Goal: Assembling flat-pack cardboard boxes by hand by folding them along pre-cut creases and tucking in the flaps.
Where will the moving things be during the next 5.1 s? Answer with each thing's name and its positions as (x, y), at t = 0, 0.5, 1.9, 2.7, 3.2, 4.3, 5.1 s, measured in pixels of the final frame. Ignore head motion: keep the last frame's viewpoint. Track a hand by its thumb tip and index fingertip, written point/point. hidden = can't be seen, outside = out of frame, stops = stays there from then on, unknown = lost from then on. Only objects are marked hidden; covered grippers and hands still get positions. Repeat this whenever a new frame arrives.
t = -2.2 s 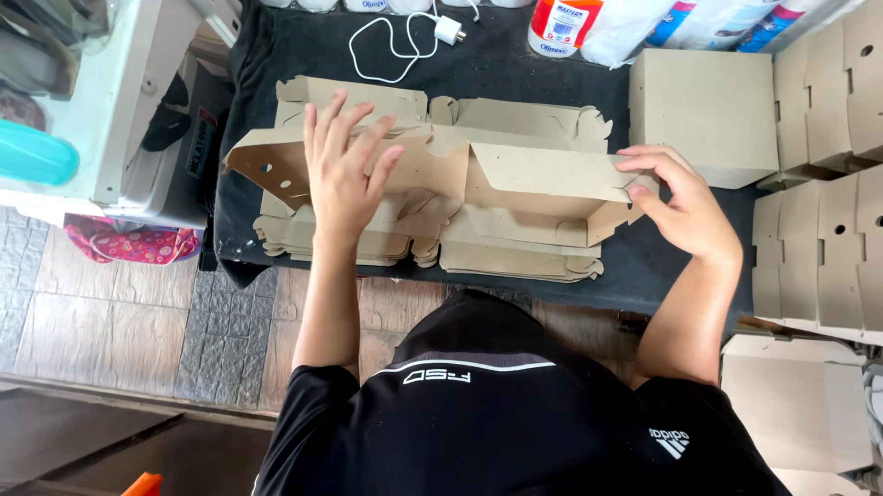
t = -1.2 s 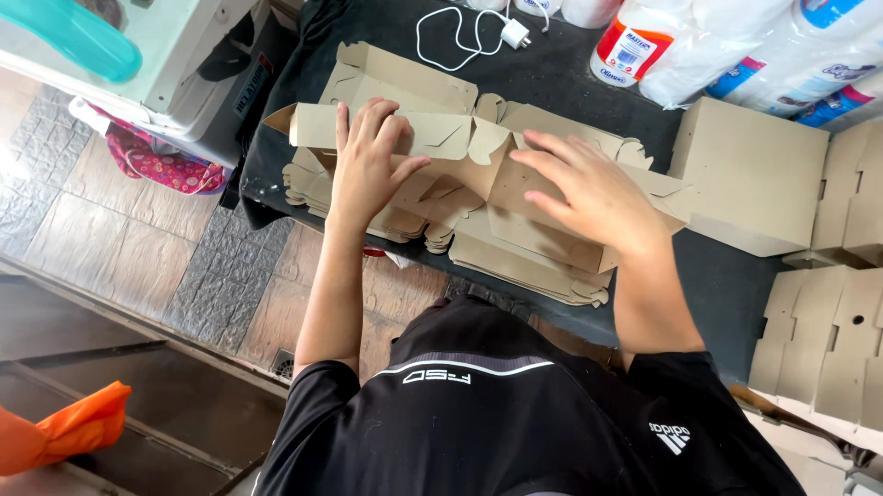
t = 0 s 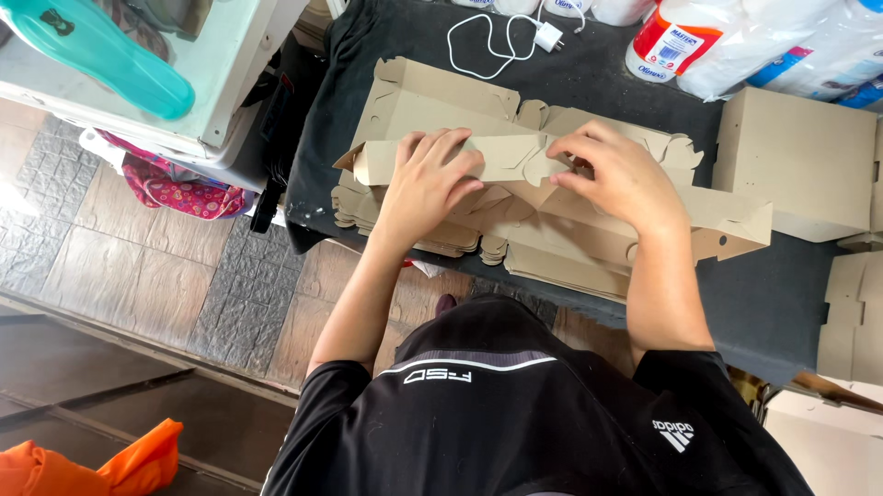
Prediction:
brown cardboard clamshell box: (545, 196) (545, 198) (531, 198) (549, 183) (551, 174) (562, 174) (532, 182)
left hand: (482, 183)/(480, 159) (498, 185)/(492, 157) (407, 188)/(371, 128) (397, 191)/(384, 148) (397, 188)/(391, 149) (421, 199)/(403, 154) (451, 229)/(425, 194)
right hand: (558, 176)/(549, 153) (538, 175)/(549, 154) (476, 177)/(473, 134) (390, 164)/(376, 148) (414, 127)/(381, 124) (394, 177)/(387, 156) (456, 147)/(433, 105)

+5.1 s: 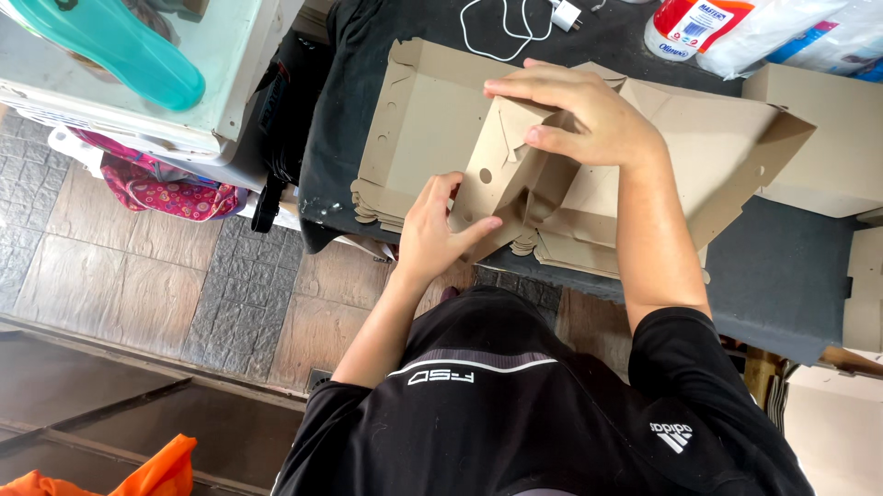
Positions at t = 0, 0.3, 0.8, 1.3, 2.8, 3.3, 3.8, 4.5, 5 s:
brown cardboard clamshell box: (593, 168) (616, 173) (624, 176) (620, 181) (597, 150) (602, 145) (606, 143) stops
left hand: (497, 221)/(464, 186) (533, 231)/(494, 185) (541, 234)/(504, 189) (541, 231)/(499, 188) (560, 124)/(566, 76) (565, 133)/(580, 153) (568, 112)/(580, 134) (568, 119)/(585, 143) (570, 123)/(583, 146)
right hand: (521, 133)/(489, 88) (559, 141)/(530, 96) (571, 152)/(543, 103) (562, 162)/(539, 103) (512, 239)/(532, 245) (562, 231)/(560, 215) (566, 236)/(568, 210) (589, 208)/(579, 196) (586, 195)/(575, 186)

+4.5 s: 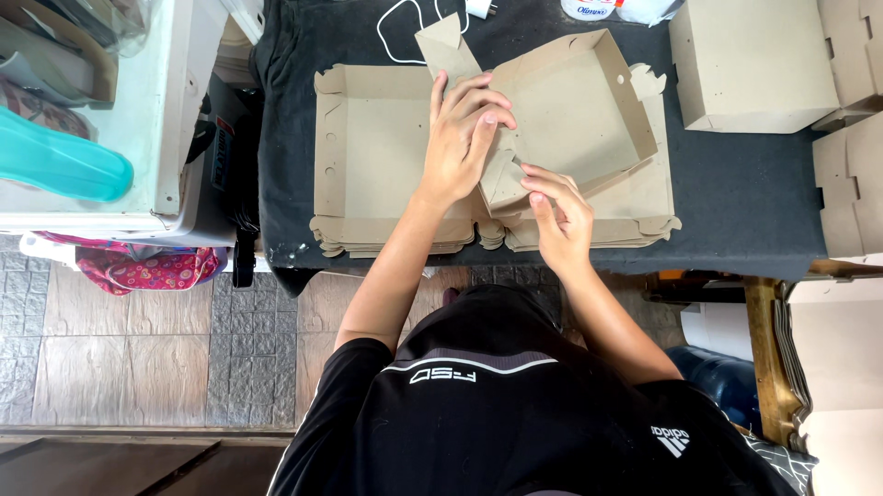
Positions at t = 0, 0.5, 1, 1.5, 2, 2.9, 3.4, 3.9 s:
brown cardboard clamshell box: (535, 127) (534, 126) (529, 127) (518, 128) (517, 132) (564, 144) (549, 145) (550, 144)
left hand: (485, 114)/(513, 131) (487, 118)/(511, 135) (481, 116)/(504, 132) (442, 120)/(477, 133) (395, 145)/(456, 134) (368, 149)/(399, 175) (359, 173)/(391, 192) (456, 221)/(450, 205)
right hand: (533, 193)/(522, 183) (527, 181)/(515, 175) (531, 192)/(535, 172) (523, 234)/(519, 234) (556, 209)/(564, 215) (611, 170)/(636, 164) (575, 157)/(602, 136) (572, 162)/(597, 140)

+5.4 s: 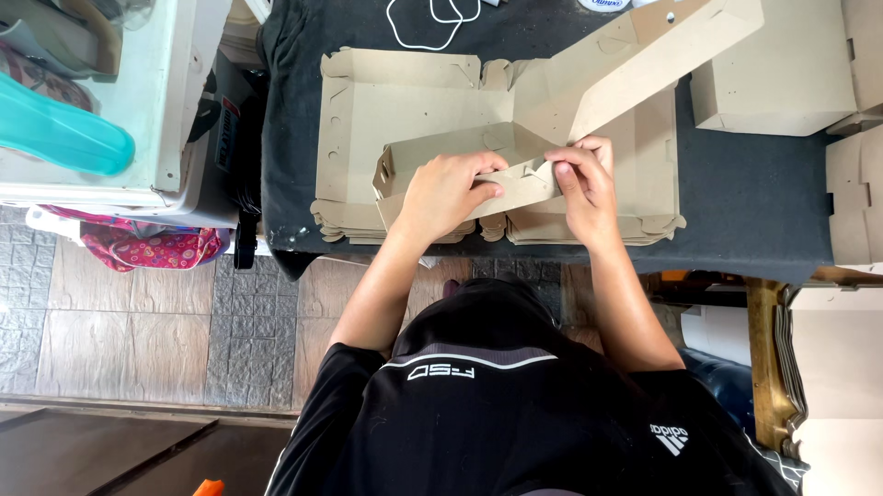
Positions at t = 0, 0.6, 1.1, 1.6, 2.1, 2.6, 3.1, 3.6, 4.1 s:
brown cardboard clamshell box: (552, 135) (552, 136) (551, 131) (540, 179) (552, 174) (564, 155) (565, 153) (563, 154) (492, 158)
left hand: (499, 189)/(504, 172) (499, 196)/(505, 173) (450, 194)/(426, 140) (332, 192)/(355, 174) (379, 175)/(400, 140) (517, 198)/(527, 138) (533, 189)/(547, 138) (551, 189)/(548, 126) (490, 176)/(453, 104)
right hand: (564, 161)/(548, 151) (566, 162)/(549, 153) (585, 161)/(595, 163) (640, 157)/(657, 125) (670, 163)/(661, 119) (665, 180)/(645, 118) (591, 189)/(614, 124) (586, 185)/(600, 124) (501, 207)/(503, 157)

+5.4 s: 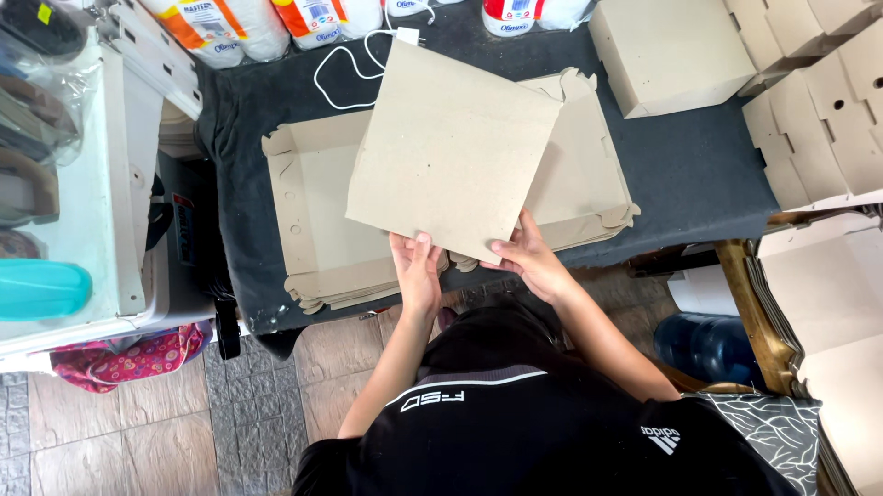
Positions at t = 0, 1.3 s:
brown cardboard clamshell box: (453, 152) (636, 108)
left hand: (422, 239)/(400, 226) (536, 131)/(514, 121)
right hand: (492, 244)/(506, 201) (647, 199)/(643, 179)

